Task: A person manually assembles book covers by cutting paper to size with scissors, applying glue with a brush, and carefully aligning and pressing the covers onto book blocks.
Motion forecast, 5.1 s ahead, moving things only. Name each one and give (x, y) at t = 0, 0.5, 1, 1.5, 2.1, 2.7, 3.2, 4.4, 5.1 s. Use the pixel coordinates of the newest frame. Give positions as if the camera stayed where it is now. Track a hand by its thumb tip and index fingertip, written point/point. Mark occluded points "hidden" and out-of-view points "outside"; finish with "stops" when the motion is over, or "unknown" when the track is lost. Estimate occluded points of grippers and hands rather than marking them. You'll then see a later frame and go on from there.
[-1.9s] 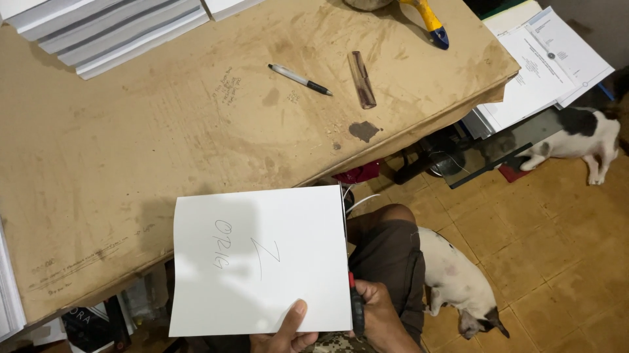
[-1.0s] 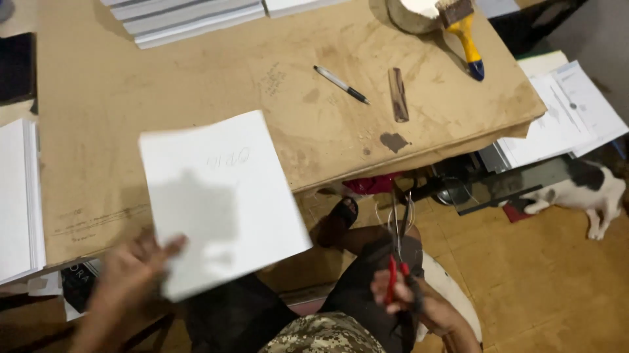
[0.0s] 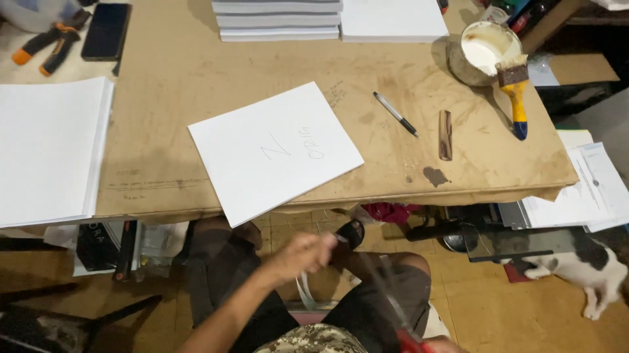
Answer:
white book block with handwritten label: (275, 152) (275, 152) (275, 152) (275, 152) (275, 192) (273, 50) outside hidden hidden
red and black scissors: (405, 329) (488, 154) (470, 131) stops
left hand: (327, 242)/(322, 262) (271, 252)/(263, 231) (262, 226)/(234, 216) (269, 213)/(255, 198) (205, 238)/(202, 224) (200, 114)/(195, 97) outside unknown
right hand: (420, 343)/(413, 334) (483, 186)/(502, 190) (465, 154)/(474, 160) (376, 153)/(379, 149) (344, 214)/(345, 214) (348, 87)/(355, 96) outside (599, 147)/(584, 149) (544, 235)/(540, 229)

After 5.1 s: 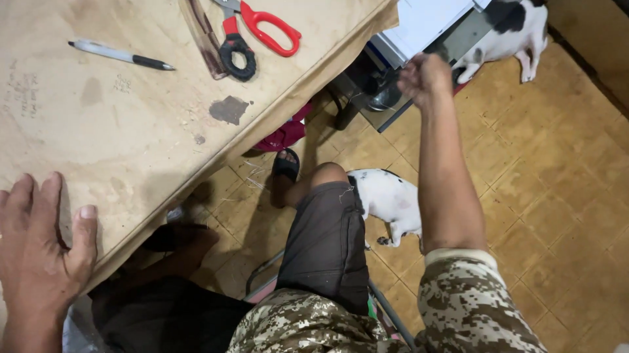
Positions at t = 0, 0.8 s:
right hand: (423, 64)/(416, 59) (414, 44)/(416, 48)

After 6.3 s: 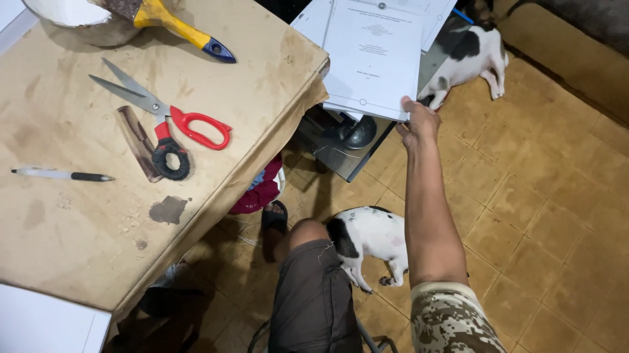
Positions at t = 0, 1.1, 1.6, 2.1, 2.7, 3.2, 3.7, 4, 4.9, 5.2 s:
stack of printed pages: (374, 59) (362, 61) (335, 78) (294, 176) stops
right hand: (403, 96)/(410, 103) (422, 105)/(421, 111) (407, 105)/(408, 94) unknown

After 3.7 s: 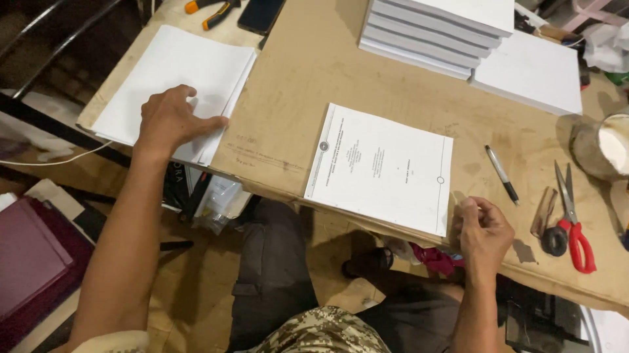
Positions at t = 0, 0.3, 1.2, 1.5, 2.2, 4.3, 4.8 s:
blank white paper sheet: (177, 83) (179, 86) (309, 41) (395, 230) (396, 205) (573, 219) (498, 200)
blank white paper sheet: hidden hidden hidden hidden (365, 175) (411, 174) (402, 177)
left hand: (220, 121)/(190, 95) (224, 125)/(188, 113) (247, 95)/(251, 100) (336, 197)/(355, 195) (402, 287)/(380, 224) (373, 138)/(369, 131) (391, 184)/(392, 131)
right hand: (467, 202)/(467, 200) (472, 200)/(466, 203) (483, 210)/(475, 209) (464, 268)/(427, 278) (357, 291)/(413, 232) (574, 307)/(612, 296) (529, 264)/(514, 284)

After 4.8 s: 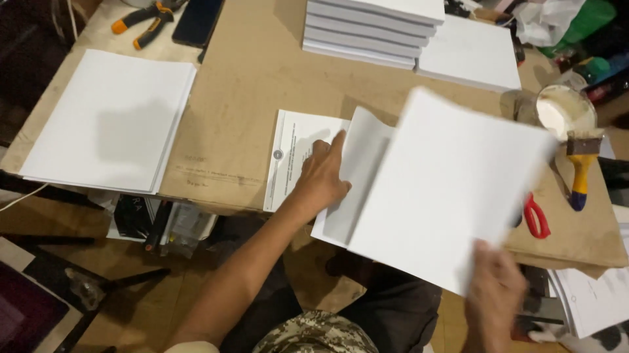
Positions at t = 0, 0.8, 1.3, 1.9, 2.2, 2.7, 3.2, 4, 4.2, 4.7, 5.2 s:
blank white paper sheet: (447, 186) (380, 130) (353, 160) (359, 167) stops
blank white paper sheet: (356, 176) hidden hidden (356, 216) (353, 217) (353, 216) (356, 214) (353, 215) (353, 217) stops
left hand: (346, 185)/(339, 131) (335, 183)/(322, 161) (285, 184)/(277, 175) (269, 197)/(278, 184) (269, 211)/(279, 192) (271, 208)/(282, 187) (273, 207)/(283, 184) (272, 220)/(280, 201) stops
right hand: (482, 244)/(472, 266) (413, 249)/(396, 239) (416, 191)/(420, 180) (450, 210)/(448, 202) (446, 229)/(442, 218) (441, 229)/(441, 216) (441, 229)/(443, 215) (439, 238)/(440, 227) stops

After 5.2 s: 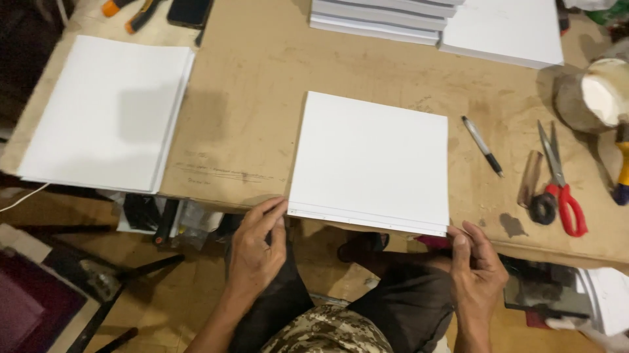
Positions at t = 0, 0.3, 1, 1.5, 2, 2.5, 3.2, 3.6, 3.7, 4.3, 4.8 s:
yellow-handled glue brush: (623, 162) (623, 162) (623, 162) (623, 162) (623, 162) (623, 162) (623, 162) outside outside outside outside
left hand: (279, 220)/(287, 200) (287, 211)/(284, 192) (284, 211)/(286, 193) (279, 210)/(284, 194) (280, 217)/(287, 200) (280, 217)/(285, 201) (349, 187)/(353, 162) (369, 202)/(371, 167) (371, 206)/(374, 165) (375, 209)/(384, 157) (373, 209)/(381, 158)
right hand: (462, 236)/(465, 223) (462, 232)/(470, 218) (455, 230)/(463, 215) (462, 233)/(469, 221) (455, 236)/(465, 225) (453, 236)/(462, 223) (605, 168)/(591, 173) outside outside outside outside

